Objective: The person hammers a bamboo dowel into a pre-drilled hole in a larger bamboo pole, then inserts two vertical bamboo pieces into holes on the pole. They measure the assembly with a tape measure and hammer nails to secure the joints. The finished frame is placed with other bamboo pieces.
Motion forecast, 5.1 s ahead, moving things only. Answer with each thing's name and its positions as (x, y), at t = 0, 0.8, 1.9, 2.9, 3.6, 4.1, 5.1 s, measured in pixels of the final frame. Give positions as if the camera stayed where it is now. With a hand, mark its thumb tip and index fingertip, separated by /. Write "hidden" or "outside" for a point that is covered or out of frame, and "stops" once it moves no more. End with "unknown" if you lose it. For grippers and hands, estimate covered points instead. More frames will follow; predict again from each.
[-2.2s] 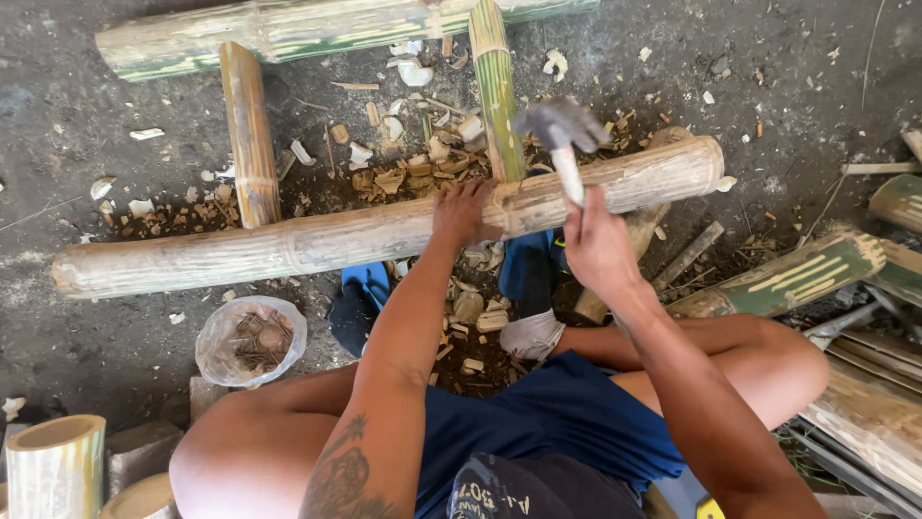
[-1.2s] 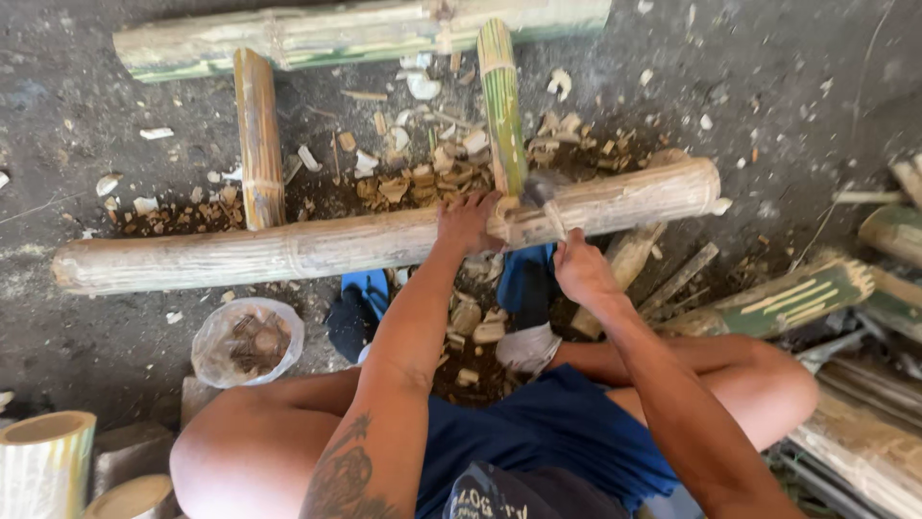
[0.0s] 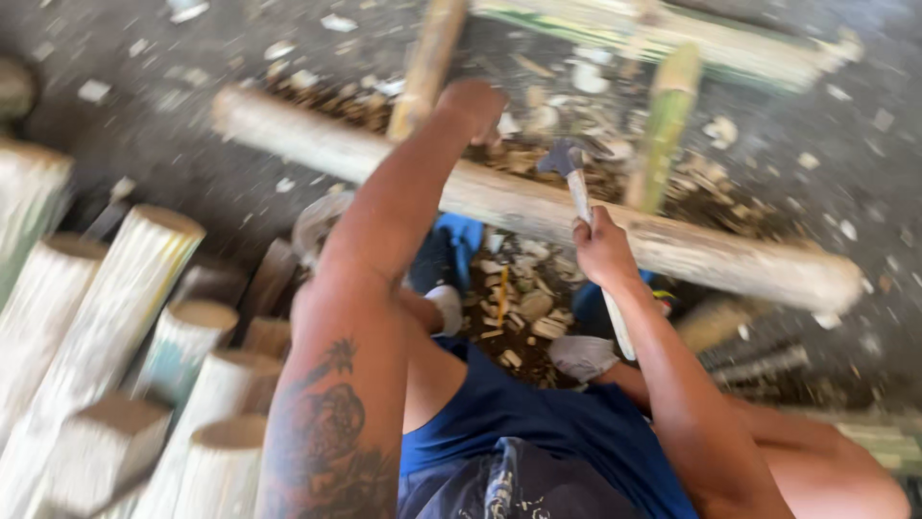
claw hammer with pale handle: (583, 209) (431, 214) (668, 118) (742, 48) (729, 51) (752, 66) (741, 132)
left hand: (484, 137)/(497, 112) (365, 232)/(370, 233) (632, 68)/(643, 57) (684, 44)/(678, 49) (680, 130)/(643, 102) (674, 140)/(642, 112) (643, 141)/(629, 125)
right hand: (580, 221)/(587, 219) (429, 227)/(439, 226) (663, 127)/(653, 133) (734, 77)/(729, 83) (720, 80)/(720, 88) (742, 61)/(737, 68) (740, 146)/(753, 148)

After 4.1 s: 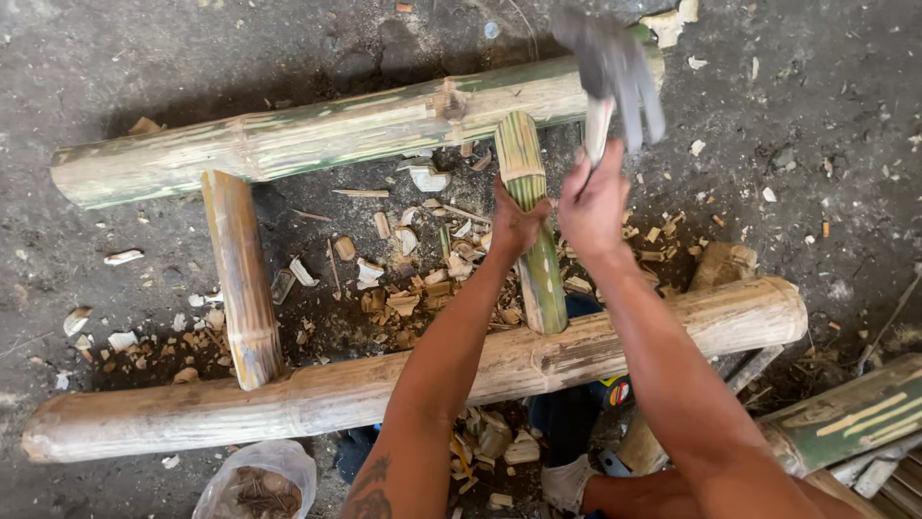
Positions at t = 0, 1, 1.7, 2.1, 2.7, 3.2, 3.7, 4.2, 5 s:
claw hammer with pale handle: (596, 130) (618, 207) (699, 388) (711, 446) hidden hidden hidden hidden hidden
bamboo frame with two crosspieces: (425, 379) (425, 379) (425, 379) (425, 379) (425, 379) (401, 361) (301, 245) (296, 204) (138, 406)
left hand: (548, 198)/(499, 169) (515, 204)/(493, 185) (669, 396)/(679, 366) (669, 396)/(677, 368) (439, 336)/(439, 323) (403, 323)/(387, 341) (323, 266)/(342, 307) (222, 217)/(280, 252) (56, 444)/(138, 429)
right hand: (584, 131)/(581, 132) (623, 228)/(638, 219) (685, 411)/(703, 407) (704, 452)/(727, 448) (468, 384)/(467, 351) (424, 389)/(410, 339) (309, 234)/(336, 158) (396, 242)/(302, 83) (261, 384)/(185, 279)

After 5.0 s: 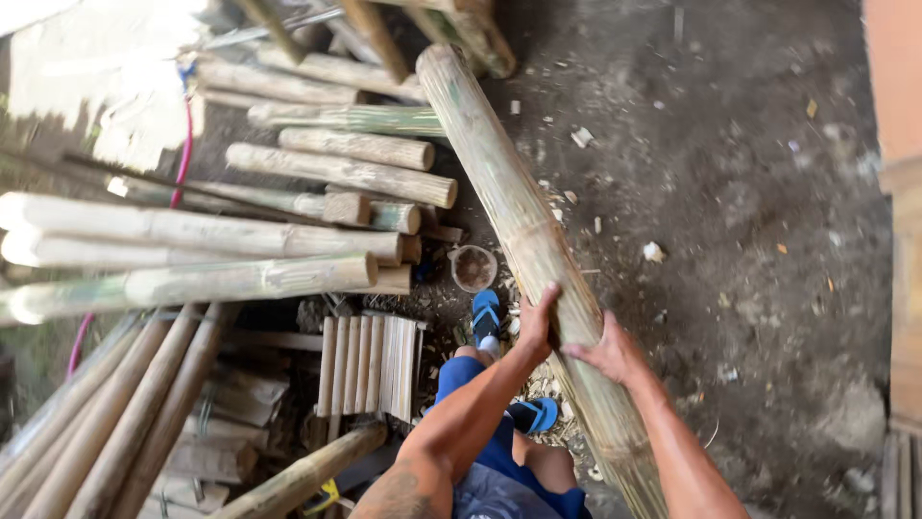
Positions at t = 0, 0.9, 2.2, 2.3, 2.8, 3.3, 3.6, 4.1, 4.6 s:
bamboo frame with two crosspieces: (555, 296) (444, 239) (396, 230) (394, 223) (413, 181) (472, 108) (472, 108) (472, 108) hidden
left hand: (553, 287)/(541, 281) (432, 238)/(427, 230) (375, 236)/(374, 232) (370, 230)/(374, 221) (433, 239)/(427, 227) (447, 276)/(451, 275) (462, 263)/(461, 261) (472, 222)/(471, 222) (414, 147)/(412, 133)
right hand: (561, 350)/(597, 309) (459, 269)/(470, 223) (442, 296)/(450, 246) (444, 280)/(449, 233) (444, 256)/(429, 228) (435, 271)/(440, 262) (469, 262)/(472, 256) (485, 220)/(485, 219) (431, 139)/(450, 124)

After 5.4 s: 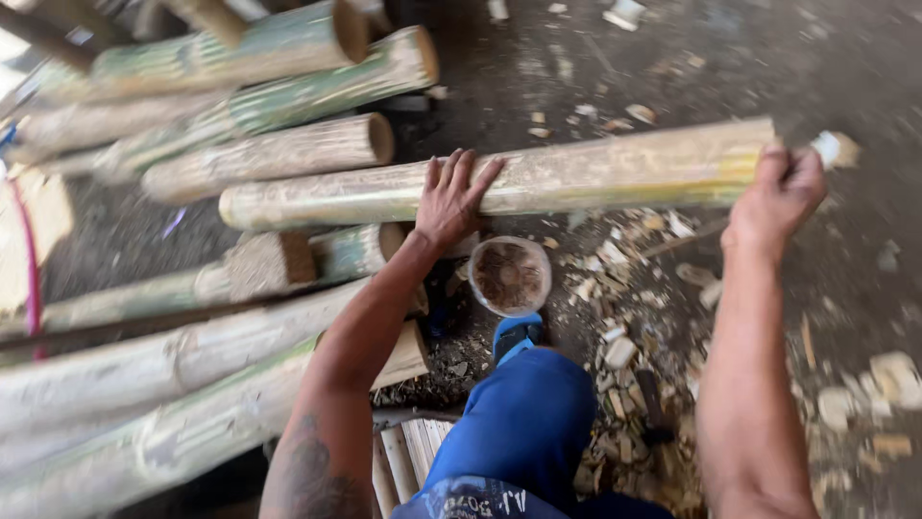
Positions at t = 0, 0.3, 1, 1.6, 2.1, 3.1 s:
thick bamboo pole with yellow-green streak: (504, 182) (886, 354) outside outside outside (894, 515)
left hand: (471, 202)/(497, 149) (709, 318)/(800, 224) (877, 478)/outside (824, 484)/outside outside (743, 390)/(770, 369)
right hand: (777, 138)/(773, 164) (692, 323)/(695, 292) outside outside outside (810, 510)/(865, 477)

